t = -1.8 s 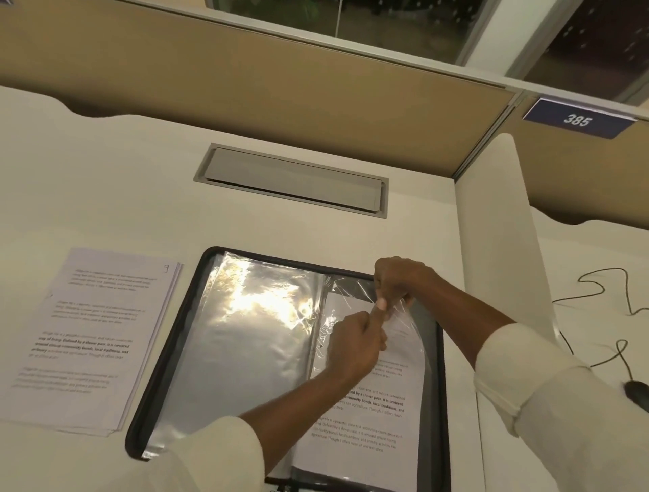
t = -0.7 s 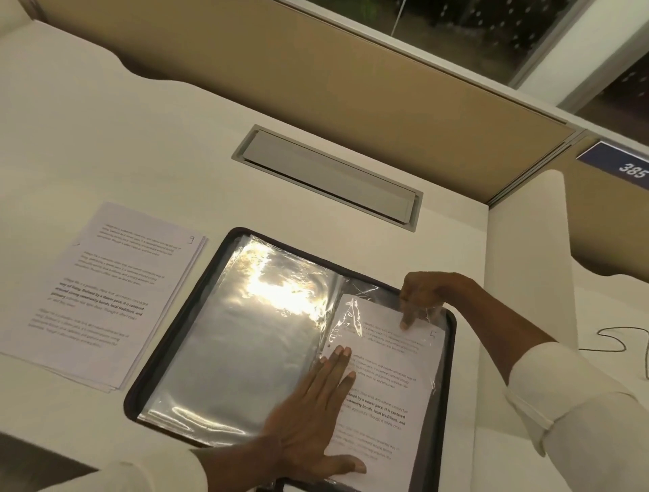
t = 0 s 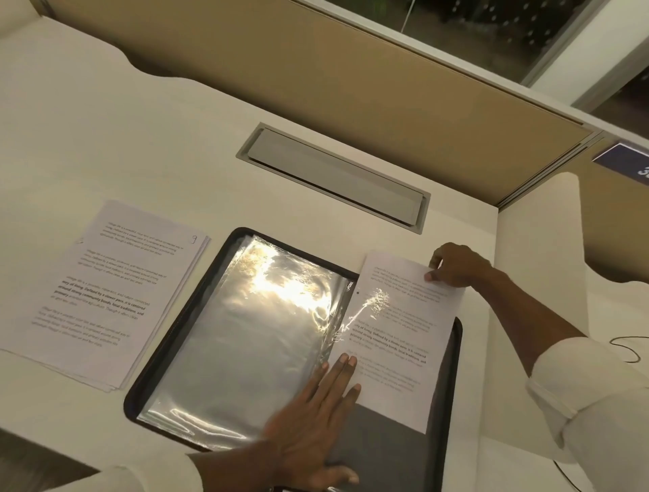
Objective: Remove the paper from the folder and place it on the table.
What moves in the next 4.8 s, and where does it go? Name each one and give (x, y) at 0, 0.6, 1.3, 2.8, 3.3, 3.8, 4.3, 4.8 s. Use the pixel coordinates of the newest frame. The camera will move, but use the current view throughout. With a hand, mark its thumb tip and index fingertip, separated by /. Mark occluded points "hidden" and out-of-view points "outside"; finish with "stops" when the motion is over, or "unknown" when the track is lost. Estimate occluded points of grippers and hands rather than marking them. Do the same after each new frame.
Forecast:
printed sheet numbered 5: (393, 337) (432, 245) (455, 229) (81, 294) (88, 290) (93, 293) (88, 289) (88, 289)
left hand: (360, 467)/(353, 379) (358, 454)/(345, 384) (355, 406)/(345, 350) (30, 293)/(22, 301) (49, 289)/(37, 285) (57, 302)/(24, 270) (176, 341)/(159, 335) (234, 342)/(186, 307)
right hand: (423, 277)/(433, 271) (480, 195)/(487, 191) (519, 186)/(525, 187) (129, 331)/(139, 318) (124, 332)/(141, 308) (136, 335)/(145, 317) (199, 373)/(229, 349) (226, 408)/(279, 369)

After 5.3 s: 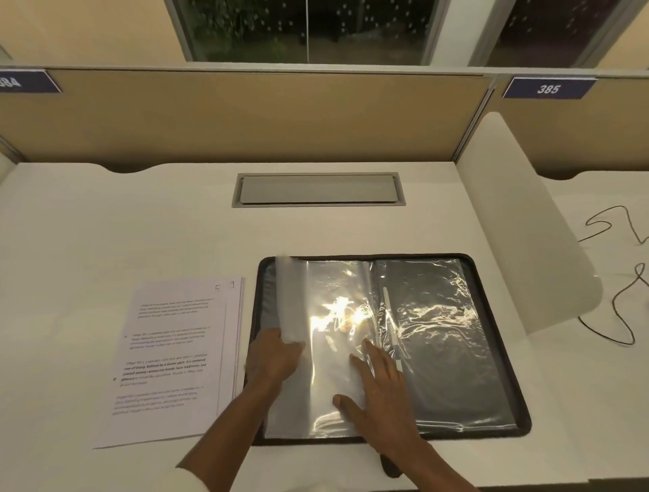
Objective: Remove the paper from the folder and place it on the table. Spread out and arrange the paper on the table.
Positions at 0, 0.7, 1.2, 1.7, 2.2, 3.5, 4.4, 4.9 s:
printed sheet numbered 5: (165, 357) (165, 357) (165, 357) (165, 357) (165, 357) (182, 357) (184, 352) (164, 338)
stack of printed papers: (170, 358) (170, 358) (170, 358) (170, 358) (170, 358) (167, 360) (176, 352) (149, 337)
clear plastic folder sleeves: (322, 345) (423, 340) (439, 343) (437, 341) (429, 330) (420, 335) stops
left hand: (304, 340)/(291, 341) (472, 381)/(455, 326) (439, 405)/(412, 335) (430, 433)/(416, 344) (419, 398)/(406, 355) (155, 333)/(123, 349) (157, 331)/(142, 348) (134, 323)/(145, 320)
right hand: (334, 393)/(351, 356) (424, 314)/(416, 326) (465, 340)/(461, 322) (445, 327)/(474, 302) (453, 328)/(463, 308) (200, 346)/(225, 339) (213, 348)/(235, 325) (204, 327)/(235, 311)

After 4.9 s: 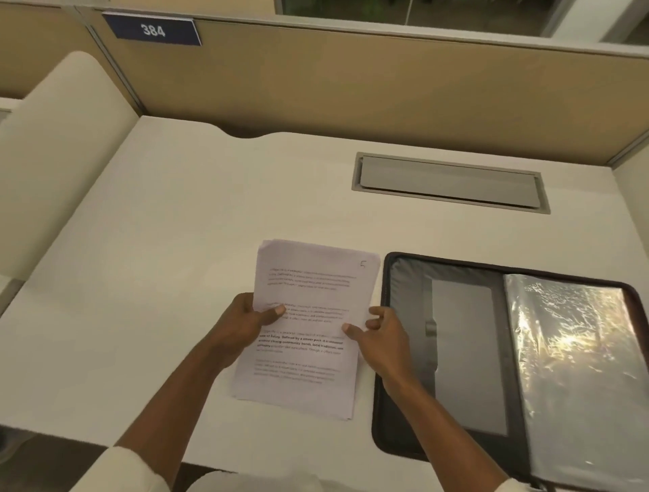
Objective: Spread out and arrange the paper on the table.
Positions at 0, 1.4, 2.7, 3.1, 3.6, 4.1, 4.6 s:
printed sheet numbered 5: (305, 327) (283, 282) (292, 331) (295, 344) hidden hidden hidden
stack of printed papers: (305, 329) (285, 281) (293, 333) (295, 346) (288, 345) stops
left hand: (284, 309)/(290, 306) (262, 278)/(245, 252) (264, 320)/(266, 305) (270, 344)/(253, 303) (333, 297)/(315, 306) (300, 297)/(296, 322) (288, 294)/(290, 319)
right hand: (345, 322)/(370, 308) (321, 291)/(333, 272) (327, 327)/(333, 317) (330, 342)/(340, 330) (318, 343)/(330, 312) (305, 325)/(326, 305) (321, 316)/(328, 308)

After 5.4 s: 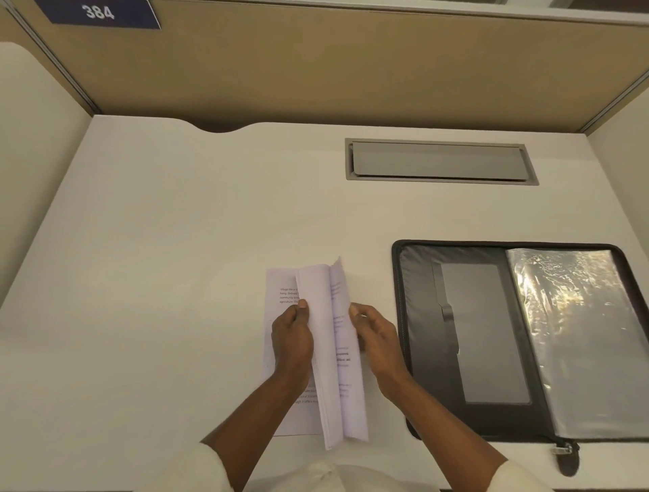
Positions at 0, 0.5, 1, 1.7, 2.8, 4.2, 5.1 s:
stack of printed papers: (318, 353) (317, 352) (317, 351) (317, 351) (302, 315) (304, 339) (289, 342)
printed sheet numbered 2: hidden (351, 343) (347, 339) (349, 340) (260, 172) (236, 187) (236, 187)
printed sheet numbered 1: hidden hidden (349, 282) (349, 282) (349, 282) (340, 327) (351, 295)
left hand: (301, 301)/(311, 326) (300, 302)/(317, 313) (300, 299)/(308, 326) (298, 297)/(294, 330) (278, 306)/(278, 335) (275, 308)/(275, 340) (249, 309)/(257, 341)
right hand: (353, 309)/(345, 309) (353, 314)/(366, 303) (345, 312)/(355, 291) (353, 306)/(363, 307) (303, 149)/(311, 153) (329, 293)/(356, 260) (379, 267)/(391, 263)

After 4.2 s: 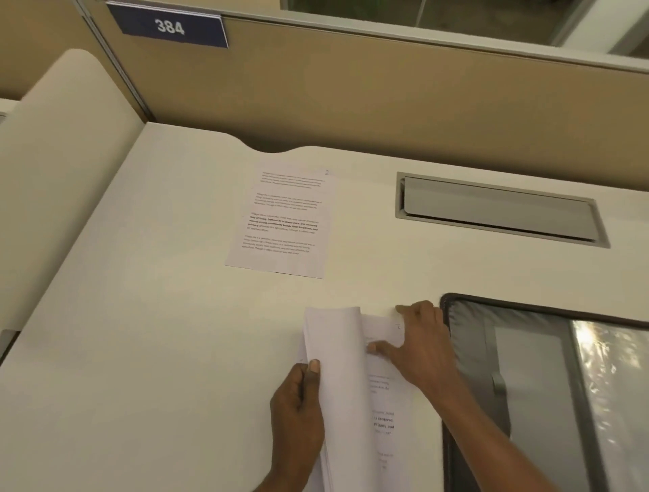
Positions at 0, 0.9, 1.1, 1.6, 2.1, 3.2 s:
stack of printed papers: (343, 404) (329, 410) (327, 404) (333, 393) (354, 405) (340, 413)
printed sheet numbered 1: (387, 401) (399, 358) (413, 269) (378, 225) stops
left hand: (314, 362)/(310, 399) (289, 365)/(293, 401) (289, 361)/(291, 399) (296, 355)/(297, 389) (333, 347)/(330, 384) (308, 356)/(299, 392)
right hand: (368, 345)/(399, 309) (426, 323)/(440, 320) (451, 246)/(468, 241) (408, 207)/(431, 204) (389, 330)/(386, 321) (417, 378)/(425, 362)

